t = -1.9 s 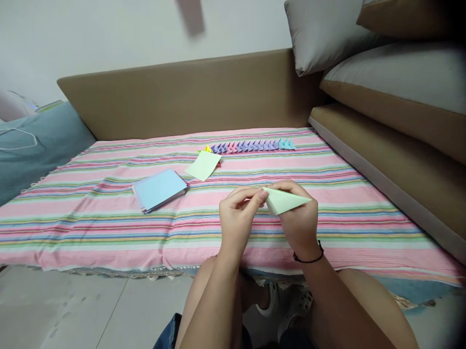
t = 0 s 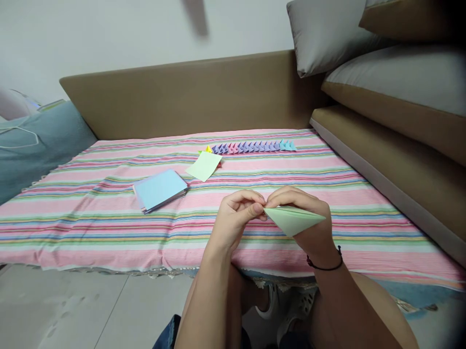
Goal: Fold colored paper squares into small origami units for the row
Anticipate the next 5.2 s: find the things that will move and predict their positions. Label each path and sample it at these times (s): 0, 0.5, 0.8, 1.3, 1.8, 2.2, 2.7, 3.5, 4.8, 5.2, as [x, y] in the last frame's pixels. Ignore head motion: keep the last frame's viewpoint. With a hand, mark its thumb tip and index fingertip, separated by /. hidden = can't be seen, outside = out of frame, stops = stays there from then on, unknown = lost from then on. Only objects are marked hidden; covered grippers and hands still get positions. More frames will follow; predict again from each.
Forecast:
folded light green paper: [293, 220] [292, 208] [293, 207] [274, 200] [265, 202] [242, 192] [247, 187] [262, 196] [265, 204] [270, 202]
left hand: [267, 206]/[262, 204] [261, 206]/[273, 192] [280, 201]/[278, 195] [268, 190]/[278, 193] [267, 196]/[266, 194] [241, 183]/[241, 187] [247, 186]/[245, 184] [265, 201]/[256, 199] [276, 210]/[260, 193] [273, 204]/[266, 207]
right hand: [270, 212]/[268, 211] [285, 197]/[279, 193] [285, 198]/[283, 193] [273, 197]/[268, 189] [271, 199]/[270, 181] [268, 187]/[256, 199] [257, 197]/[257, 197] [271, 190]/[270, 185] [267, 194]/[267, 187] [273, 187]/[275, 193]

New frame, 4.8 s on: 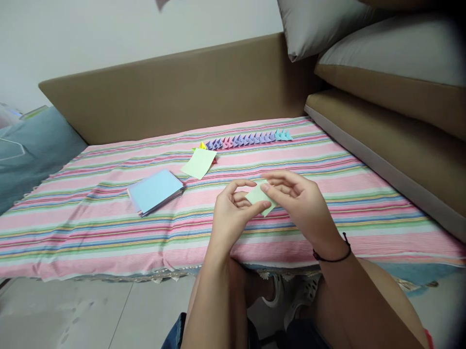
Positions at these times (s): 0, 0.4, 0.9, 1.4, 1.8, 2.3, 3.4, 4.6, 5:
folded light green paper: [261, 198] [267, 196] [273, 186] [257, 179] [252, 187] [252, 187] [242, 189] [259, 203] [261, 198]
left hand: [273, 203]/[256, 186] [269, 197]/[263, 201] [272, 194]/[274, 204] [253, 184]/[249, 183] [244, 185]/[242, 183] [243, 187]/[242, 185] [232, 185]/[232, 188] [254, 188]/[256, 193] [267, 194]/[255, 190]
right hand: [262, 187]/[263, 180] [268, 180]/[272, 185] [277, 174]/[279, 182] [267, 182]/[271, 186] [250, 194]/[252, 193] [249, 195]/[249, 192] [244, 199]/[247, 202] [257, 189]/[259, 192] [260, 185]/[262, 189]

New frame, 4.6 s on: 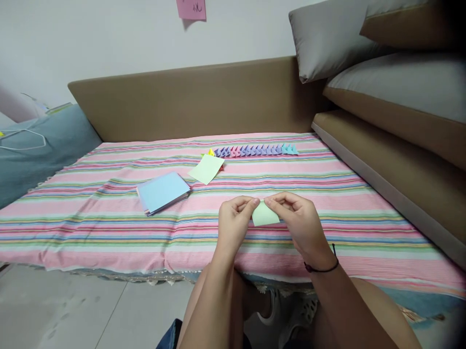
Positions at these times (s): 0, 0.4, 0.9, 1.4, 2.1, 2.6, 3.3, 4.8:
folded light green paper: [265, 213] [267, 208] [268, 206] [271, 205] [274, 212] [273, 204] [275, 208] [275, 204]
left hand: [261, 198]/[263, 203] [273, 205]/[262, 200] [282, 212]/[269, 206] [285, 220]/[269, 217] [270, 202]/[270, 212] [277, 215]/[272, 200] [274, 220]/[270, 205] [267, 201]/[269, 194]
right hand: [265, 199]/[266, 202] [267, 196]/[268, 199] [274, 192]/[273, 196] [270, 196]/[269, 196] [275, 195]/[271, 199] [276, 201]/[279, 188] [283, 211]/[278, 205] [278, 200]/[287, 196]

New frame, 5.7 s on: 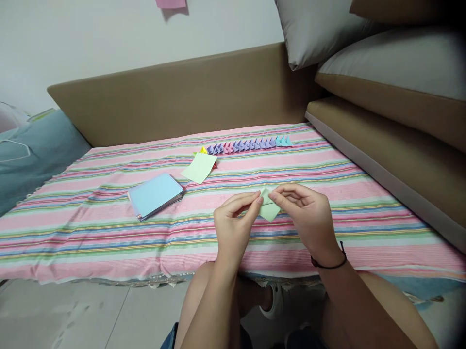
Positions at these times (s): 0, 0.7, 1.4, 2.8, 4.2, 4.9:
folded light green paper: [268, 205] [267, 207] [267, 205] [263, 209] [262, 202] [251, 196]
left hand: [262, 200]/[263, 195] [273, 205]/[251, 188] [267, 200]/[265, 200] [263, 205]/[258, 201] [260, 205]/[257, 196] [246, 191]/[252, 198]
right hand: [270, 195]/[273, 195] [269, 193]/[267, 194] [271, 191]/[268, 189] [260, 204]/[257, 197] [268, 193]/[267, 188] [253, 208]/[247, 197]

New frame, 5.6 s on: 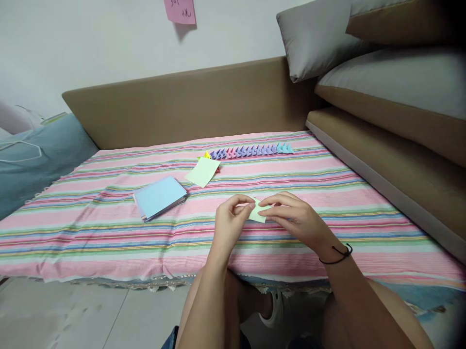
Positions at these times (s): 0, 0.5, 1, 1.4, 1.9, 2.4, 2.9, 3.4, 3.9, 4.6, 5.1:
folded light green paper: [257, 210] [264, 198] [263, 198] [266, 198] [264, 198] [262, 194] [264, 196] [264, 202] [269, 205] [272, 205] [265, 213]
left hand: [256, 204]/[255, 201] [261, 206]/[264, 201] [265, 206]/[260, 188] [262, 210]/[267, 197] [259, 210]/[266, 205] [258, 200]/[255, 192] [258, 199]/[256, 194] [262, 200]/[259, 198] [275, 210]/[262, 199] [264, 203]/[263, 204] [275, 215]/[266, 211]
right hand: [269, 213]/[259, 218] [272, 204]/[272, 205] [278, 200]/[272, 200] [279, 202]/[273, 201] [277, 205]/[273, 204] [273, 198]/[275, 199] [272, 197]/[275, 199] [267, 201]/[268, 193] [271, 197]/[270, 195] [271, 198]/[271, 195] [267, 206]/[264, 207]

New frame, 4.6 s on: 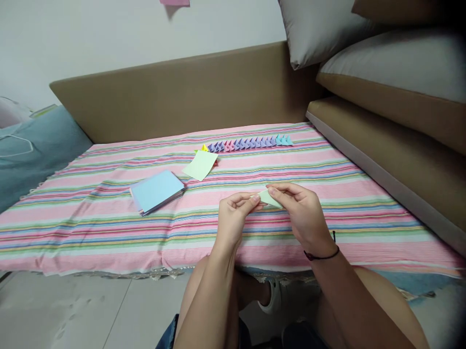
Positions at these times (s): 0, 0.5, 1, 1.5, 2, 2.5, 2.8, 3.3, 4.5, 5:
folded light green paper: [269, 198] [263, 205] [264, 198] [258, 197] [262, 199] [260, 195] [260, 198] [257, 200] [261, 191] [260, 194]
left hand: [262, 196]/[261, 197] [272, 208]/[264, 204] [264, 199]/[261, 199] [256, 193]/[251, 202] [259, 195]/[254, 202] [256, 193]/[250, 197] [259, 195]/[254, 200] [270, 202]/[261, 204] [270, 201]/[265, 185] [256, 197]/[259, 183]
right hand: [269, 190]/[268, 187] [264, 198]/[261, 199] [262, 201]/[262, 193] [272, 192]/[264, 185] [277, 194]/[274, 197] [270, 193]/[269, 192] [268, 193]/[271, 198] [265, 196]/[264, 190] [268, 193]/[261, 186] [273, 194]/[261, 190]

